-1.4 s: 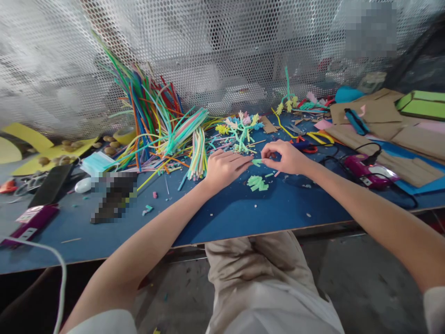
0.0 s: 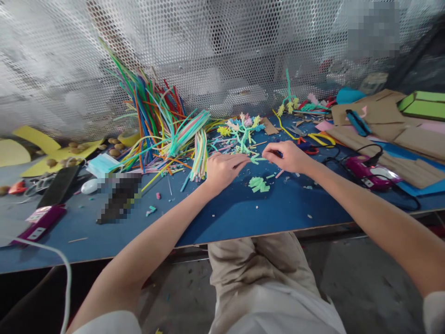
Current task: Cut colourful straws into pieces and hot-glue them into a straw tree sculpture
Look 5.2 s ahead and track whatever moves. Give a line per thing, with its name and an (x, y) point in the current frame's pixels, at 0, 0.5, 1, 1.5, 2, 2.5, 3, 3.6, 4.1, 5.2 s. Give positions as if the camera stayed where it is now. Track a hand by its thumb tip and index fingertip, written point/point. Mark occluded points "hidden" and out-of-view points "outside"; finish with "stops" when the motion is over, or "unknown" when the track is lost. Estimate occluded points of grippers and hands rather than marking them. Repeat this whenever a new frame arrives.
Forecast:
green pipe-cleaner sprig: (256, 160) (253, 154) (251, 152) (253, 155) (254, 161) (255, 161) (256, 162) (255, 157) stops
short green pipe-cleaner piece: hidden hidden (267, 177) (263, 155) (257, 161) (257, 161) (257, 161) hidden hidden hidden
left hand: (249, 160)/(250, 160) (244, 158)/(244, 156) (242, 156)/(242, 154) (246, 159)/(246, 158) (249, 163)/(249, 162) (249, 163)/(250, 162) (249, 162)/(252, 161) (249, 160)/(249, 157) (248, 161)/(250, 160) (249, 162)/(250, 155)
right hand: (263, 156)/(266, 160) (271, 150)/(273, 154) (270, 176)/(272, 177) (266, 155)/(266, 153) (260, 163)/(261, 160) (259, 164)/(260, 158) (260, 164)/(264, 156) (262, 159)/(265, 161) (261, 160)/(264, 162) (263, 156)/(269, 164)

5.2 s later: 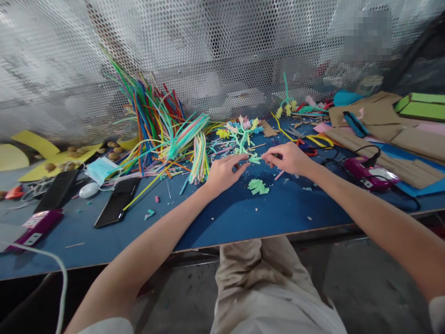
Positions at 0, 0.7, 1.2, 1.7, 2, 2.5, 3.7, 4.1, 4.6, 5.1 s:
green pipe-cleaner sprig: (254, 159) (254, 159) (254, 157) (254, 149) (247, 154) (268, 134) (306, 105) (270, 130) (263, 142) (256, 157)
left hand: (248, 165)/(248, 157) (244, 160)/(244, 160) (246, 162)/(245, 162) (249, 162)/(249, 160) (254, 164)/(251, 162) (251, 162)/(250, 164) (225, 142)/(224, 141) (232, 149)/(232, 151) (239, 160)/(239, 161) (241, 162)/(243, 163)
right hand: (261, 159)/(268, 166) (261, 157)/(268, 166) (261, 156)/(268, 165) (261, 147)/(263, 159) (254, 153)/(256, 166) (272, 133)/(270, 144) (307, 111)/(301, 116) (277, 133)/(275, 141) (270, 143)/(271, 152) (263, 155)/(268, 165)

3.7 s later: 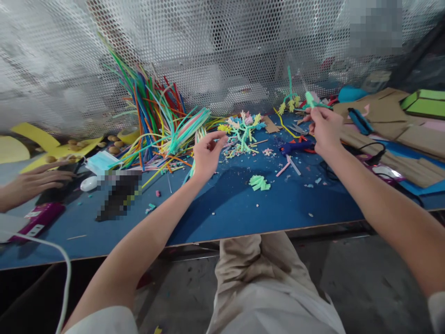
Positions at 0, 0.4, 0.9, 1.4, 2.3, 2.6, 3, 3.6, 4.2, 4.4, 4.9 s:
green pipe-cleaner sprig: (310, 100) (272, 125) (265, 137) (257, 153) (253, 159) stops
left hand: (227, 137)/(226, 136) (234, 143)/(234, 146) (241, 155)/(240, 156) (243, 157)/(244, 159) (246, 161)/(246, 161) (246, 161)/(248, 159) (247, 164)/(249, 161) (247, 163)/(250, 162) (251, 170)/(249, 162) stops
right hand: (311, 106)/(305, 112) (280, 128)/(277, 137) (272, 139)/(273, 148) (265, 151)/(269, 161) (261, 160)/(262, 165) (260, 162)/(262, 165) (260, 162)/(261, 165) (262, 154)/(264, 157) (257, 168)/(255, 170) (258, 169)/(258, 172) (259, 168)/(260, 170)

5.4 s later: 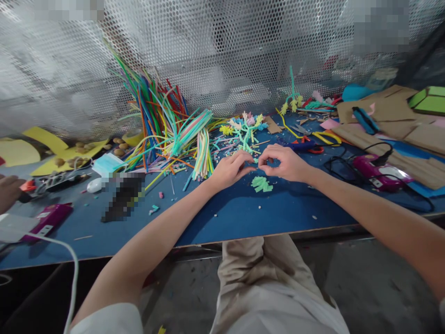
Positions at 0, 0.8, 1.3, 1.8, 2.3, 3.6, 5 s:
green pipe-cleaner sprig: (256, 161) (257, 161) (255, 160) (256, 161) (257, 151) (261, 142) (252, 152)
left hand: (254, 171)/(252, 163) (251, 163)/(251, 161) (250, 161)/(251, 157) (251, 161)/(251, 158) (247, 162)/(247, 163) (246, 163)/(246, 163) (246, 156)/(243, 147)
right hand: (262, 167)/(262, 169) (267, 161)/(268, 162) (265, 159)/(265, 160) (264, 160)/(267, 161) (270, 149)/(270, 151) (273, 140)/(274, 143) (266, 149)/(267, 151)

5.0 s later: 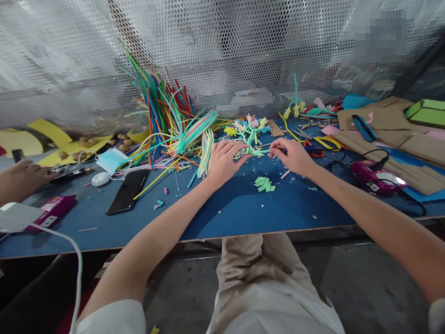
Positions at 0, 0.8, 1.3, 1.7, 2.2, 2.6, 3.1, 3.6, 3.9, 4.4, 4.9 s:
dark blue hot glue gun: (311, 148) (311, 148) (304, 150) (301, 151) (297, 130) (283, 150) (282, 150) (282, 150) (282, 151) (291, 151) (307, 151)
left hand: (251, 156)/(248, 147) (250, 157)/(250, 155) (250, 157)/(251, 156) (249, 156)/(249, 154) (249, 158)/(250, 157) (251, 160)/(251, 159) (251, 160)/(252, 160) (252, 160)/(252, 160) (251, 160)/(252, 159) stops
right hand: (270, 150)/(271, 152) (267, 156)/(270, 155) (278, 144)/(278, 142) (299, 156)/(293, 147) (292, 138)/(291, 142) (278, 157)/(286, 159) stops

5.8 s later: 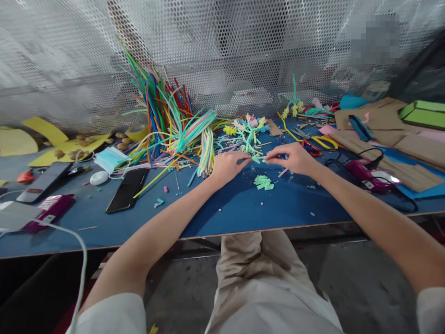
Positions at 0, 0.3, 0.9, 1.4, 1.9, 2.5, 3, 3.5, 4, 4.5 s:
left hand: (251, 160)/(252, 159) (254, 161)/(254, 161) (255, 162)/(255, 160) (253, 162)/(256, 158) (253, 159)/(254, 154) (252, 160)/(254, 155) (252, 160)/(253, 156) (251, 159)/(252, 157) (249, 154)/(248, 151) (249, 154)/(249, 153)
right hand: (267, 163)/(265, 163) (266, 158)/(264, 160) (261, 160)/(264, 155) (264, 158)/(266, 151) (266, 155)/(269, 149) (264, 158)/(268, 152) (264, 158)/(268, 152) (264, 158)/(268, 152) (265, 156)/(269, 151) (263, 165)/(263, 161)

